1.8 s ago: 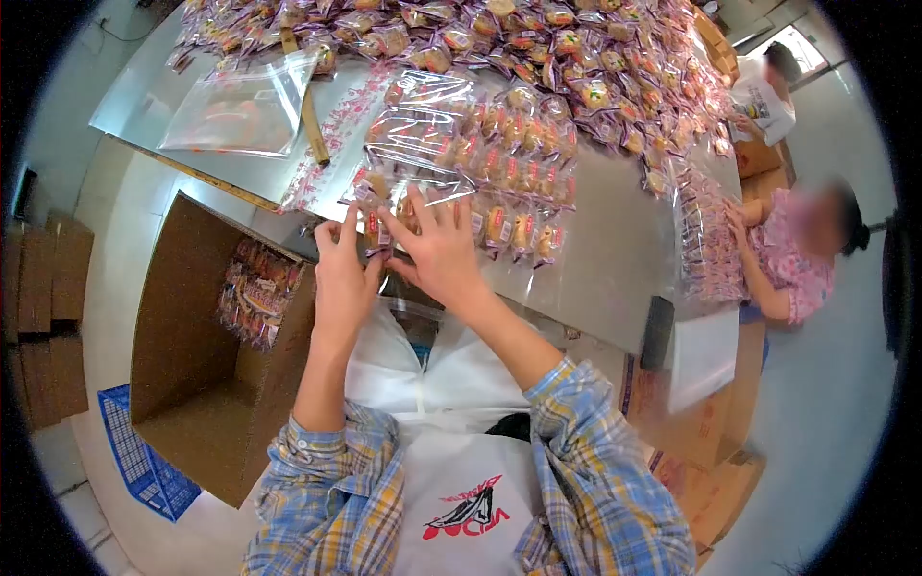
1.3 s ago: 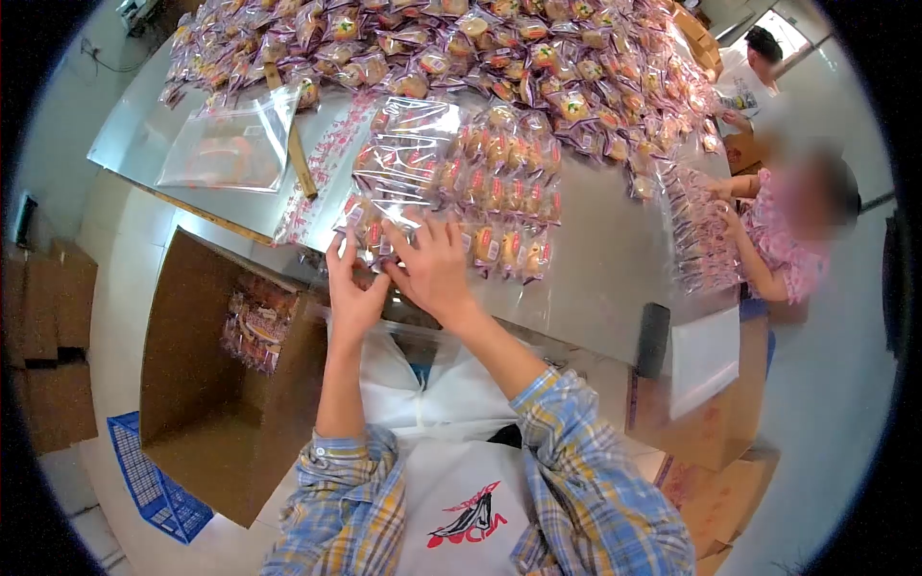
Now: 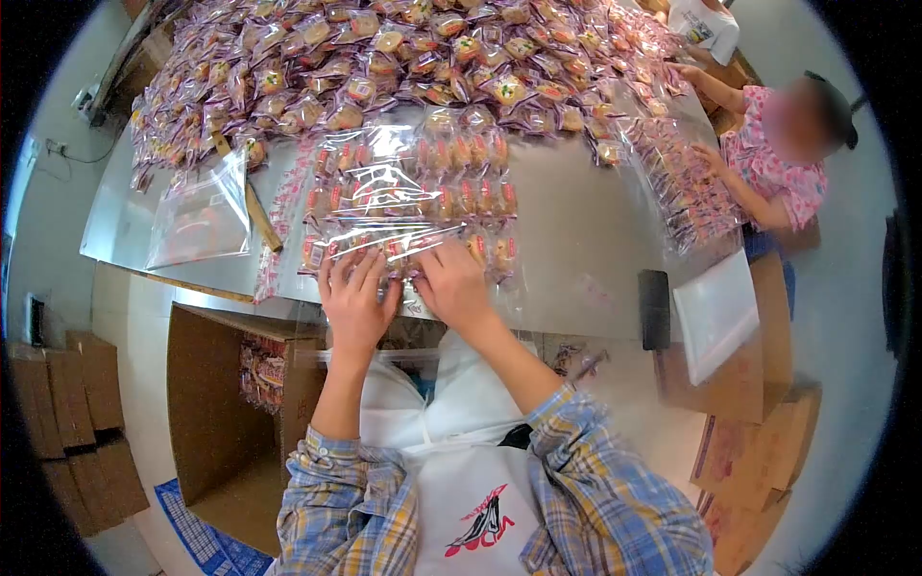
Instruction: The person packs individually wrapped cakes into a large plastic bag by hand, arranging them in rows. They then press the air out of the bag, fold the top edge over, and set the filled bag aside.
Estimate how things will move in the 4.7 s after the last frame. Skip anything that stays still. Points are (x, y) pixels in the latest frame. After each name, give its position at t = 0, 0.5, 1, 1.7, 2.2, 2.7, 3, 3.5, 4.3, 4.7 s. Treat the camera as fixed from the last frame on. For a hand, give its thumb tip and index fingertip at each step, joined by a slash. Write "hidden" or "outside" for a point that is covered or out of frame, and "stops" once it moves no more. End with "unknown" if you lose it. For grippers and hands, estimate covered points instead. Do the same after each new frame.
left hand: (390, 279)/(384, 258) (386, 284)/(394, 248) (417, 292)/(412, 263) (431, 309)/(429, 277) (406, 349)/(397, 321) (407, 313)/(404, 281) (427, 294)/(427, 258) (421, 287)/(428, 260) (449, 279)/(437, 257) (444, 274)/(434, 258)
right hand: (420, 281)/(419, 253) (449, 270)/(446, 246) (451, 291)/(448, 255) (526, 281)/(530, 256) (493, 322)/(487, 302) (476, 326)/(470, 288) (461, 294)/(452, 253) (452, 282)/(456, 249) (474, 273)/(471, 249) (508, 109)/(516, 76)

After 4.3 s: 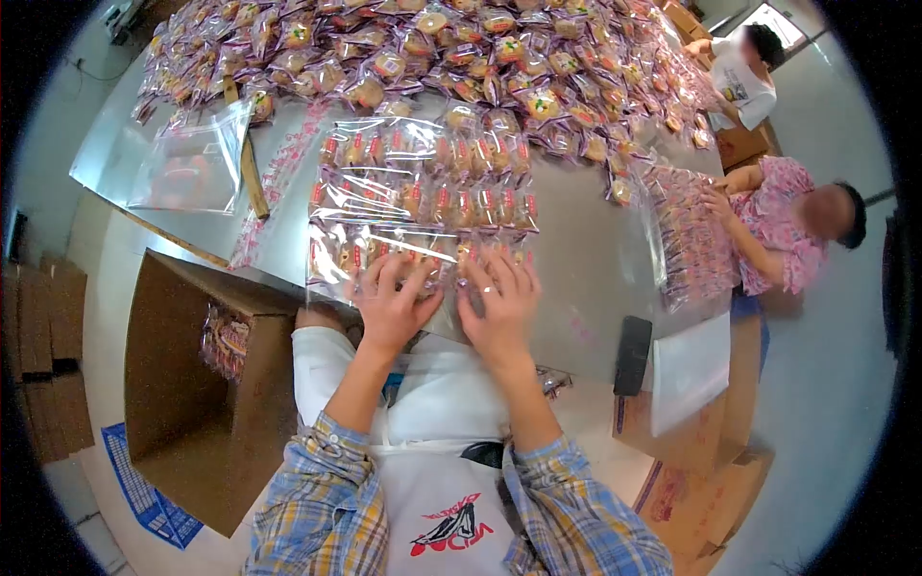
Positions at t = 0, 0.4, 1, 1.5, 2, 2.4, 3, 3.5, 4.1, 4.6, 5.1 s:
small cake in purple-edged wrapper: hidden (572, 112) (588, 273) (436, 316) (453, 297) (474, 288) (462, 272) (454, 272) (447, 264) (449, 257) hidden
left hand: (438, 289)/(431, 265) (434, 283)/(428, 266) (431, 285)/(427, 264) (425, 286)/(423, 267) (424, 292)/(415, 284) (426, 281)/(412, 272) (433, 278)/(415, 272) (422, 285)/(427, 258) (424, 282)/(423, 246) (405, 278)/(417, 249) (361, 270)/(364, 231)
right hand: (465, 290)/(469, 266) (540, 125)/(557, 94) (629, 278)/(613, 256) (441, 336)/(451, 320) (460, 315)/(469, 299) (462, 301)/(482, 296) (447, 281)/(465, 258) (448, 296)/(445, 268) (444, 287)/(451, 257) (438, 275)/(441, 244) (442, 289)/(445, 245)

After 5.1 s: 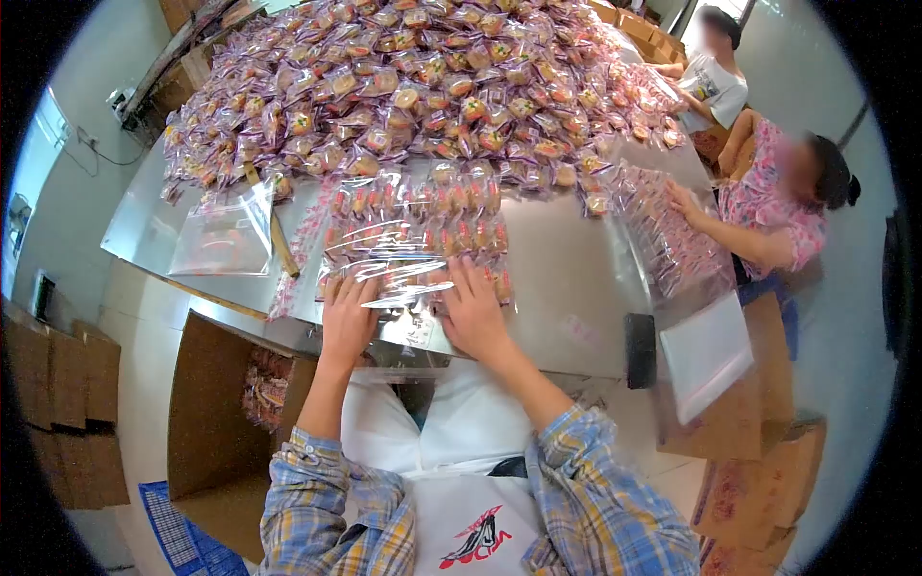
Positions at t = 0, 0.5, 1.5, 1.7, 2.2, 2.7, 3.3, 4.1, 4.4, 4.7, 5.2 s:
small cake in purple-edged wrapper: hidden hidden hidden hidden hidden (527, 162) (535, 264) (477, 359) (466, 362) (450, 339) (437, 317)
left hand: (379, 305)/(376, 273) (413, 315)/(407, 276) (436, 308)/(437, 278) (434, 304)/(440, 277) (416, 310)/(417, 277) (405, 315)/(411, 279) (418, 306)/(411, 272) (418, 307)/(411, 280) (418, 306)/(408, 277) (415, 306)/(398, 289) (382, 317)/(369, 287)
right hand: (447, 312)/(441, 273) (460, 306)/(455, 283) (460, 309)/(461, 277) (458, 306)/(458, 274) (453, 386)/(442, 365) (518, 176)/(511, 144) (540, 284)/(554, 263) (515, 344)/(464, 347) (487, 364)/(446, 354) (437, 356)/(444, 334) (421, 331)/(429, 305)

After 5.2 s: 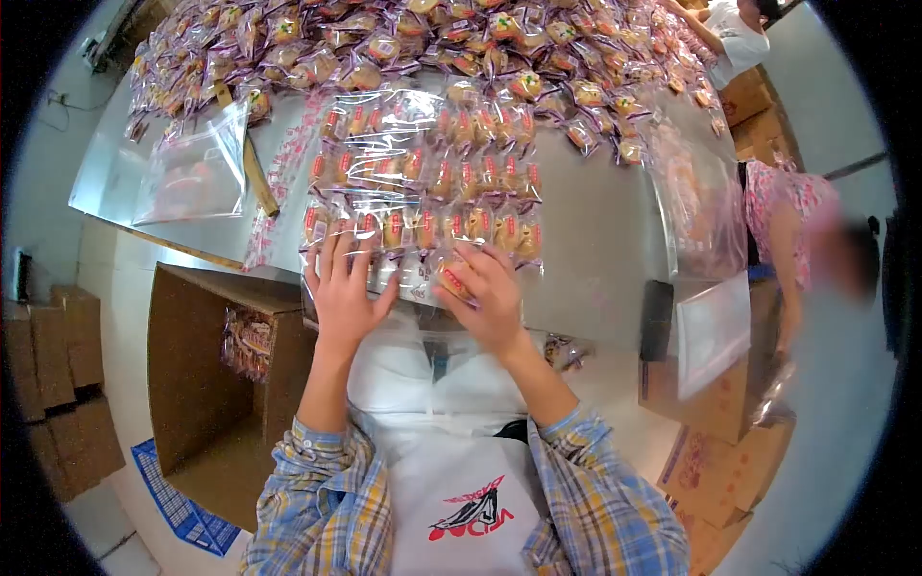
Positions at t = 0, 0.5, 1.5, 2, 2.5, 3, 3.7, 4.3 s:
small cake in purple-edged wrapper: (457, 279) (443, 270) (450, 270) (435, 257) (441, 250) (433, 241) (427, 234) (424, 226)
left hand: (385, 271)/(369, 235) (340, 256)/(342, 223) (415, 263)/(428, 231) (408, 256)/(408, 227) (408, 247)/(404, 231) (402, 245)/(397, 226) (392, 243)/(396, 219) (388, 242)/(395, 209)
right hand: (434, 293)/(449, 266) (452, 292)/(446, 282) (435, 292)/(429, 278) (434, 282)/(423, 269) (438, 271)/(425, 242) (442, 252)/(427, 229) (429, 245)/(430, 215) (416, 247)/(425, 220)

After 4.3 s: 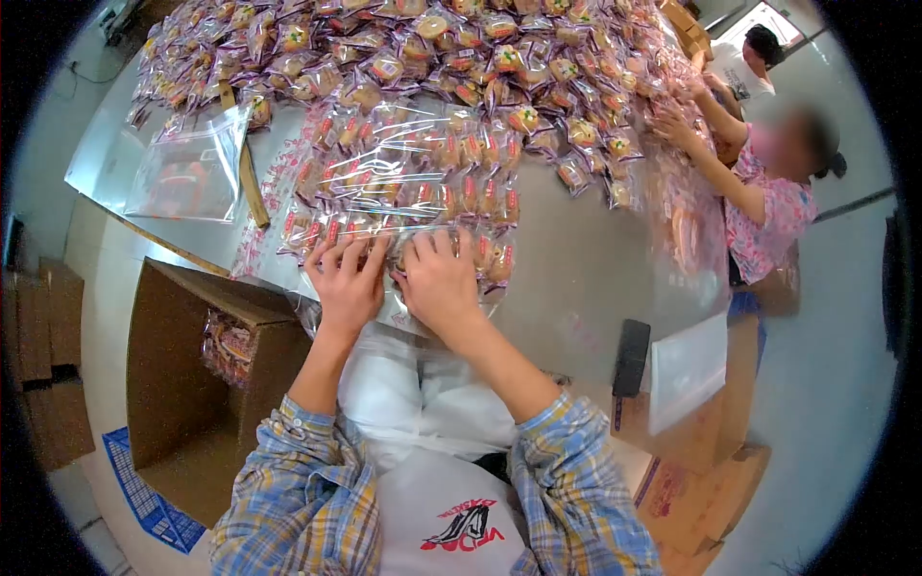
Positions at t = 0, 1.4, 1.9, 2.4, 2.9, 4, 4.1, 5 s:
large clear plastic bag of cakes: (406, 199) (404, 198) (416, 205) (415, 202) (420, 201) (421, 207) stops
small cake in purple-edged wrapper: (409, 253) (402, 256) (429, 259) hidden hidden hidden hidden hidden
left hand: (373, 265)/(383, 235) (385, 260)/(383, 231) (413, 286)/(415, 247) (402, 267)/(409, 233) (404, 277)/(409, 250) (334, 312)/(291, 282) (333, 310)/(319, 290) (338, 329)/(340, 318)
right hand: (399, 274)/(410, 247) (410, 278)/(411, 242) (452, 292)/(461, 253) (441, 279)/(451, 253) (463, 315)/(464, 291) (448, 333)/(442, 305) (421, 327)/(411, 288) (342, 316)/(322, 277)

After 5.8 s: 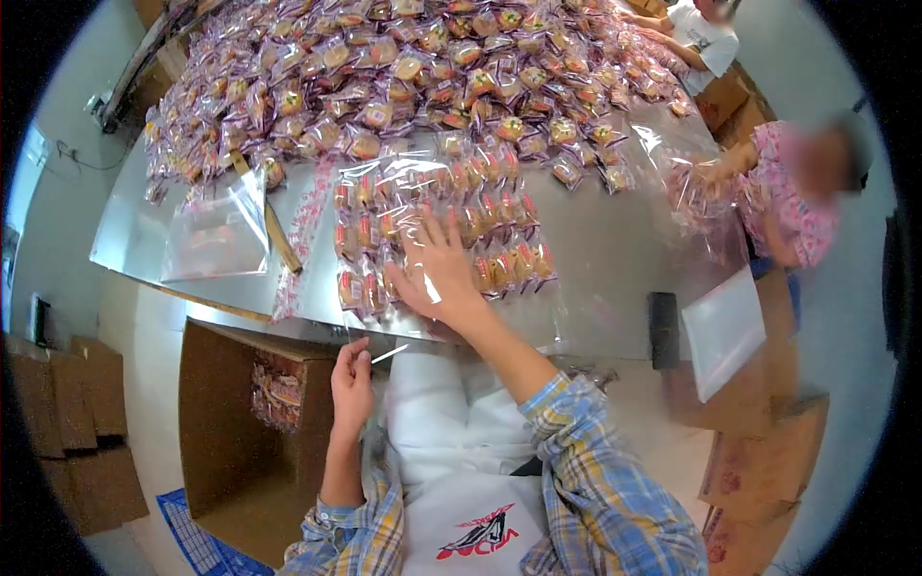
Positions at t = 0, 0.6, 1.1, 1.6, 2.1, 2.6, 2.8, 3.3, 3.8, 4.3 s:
left hand: (363, 351)/(367, 340) (366, 352)/(369, 340) (363, 354)/(367, 340) (343, 344)/(345, 335) (348, 351)/(351, 341) (350, 351)/(351, 340) (349, 353)/(350, 342) (364, 355)/(365, 341) (348, 352)/(345, 340) (431, 342)/(439, 306)
right hand: (394, 265)/(407, 219) (402, 228)/(410, 208) (368, 342)/(351, 284) (381, 308)/(355, 268) (406, 286)/(399, 244) (367, 300)/(355, 262) (368, 295)/(356, 260) (357, 324)/(339, 284) (354, 312)/(337, 278) (470, 310)/(472, 279)

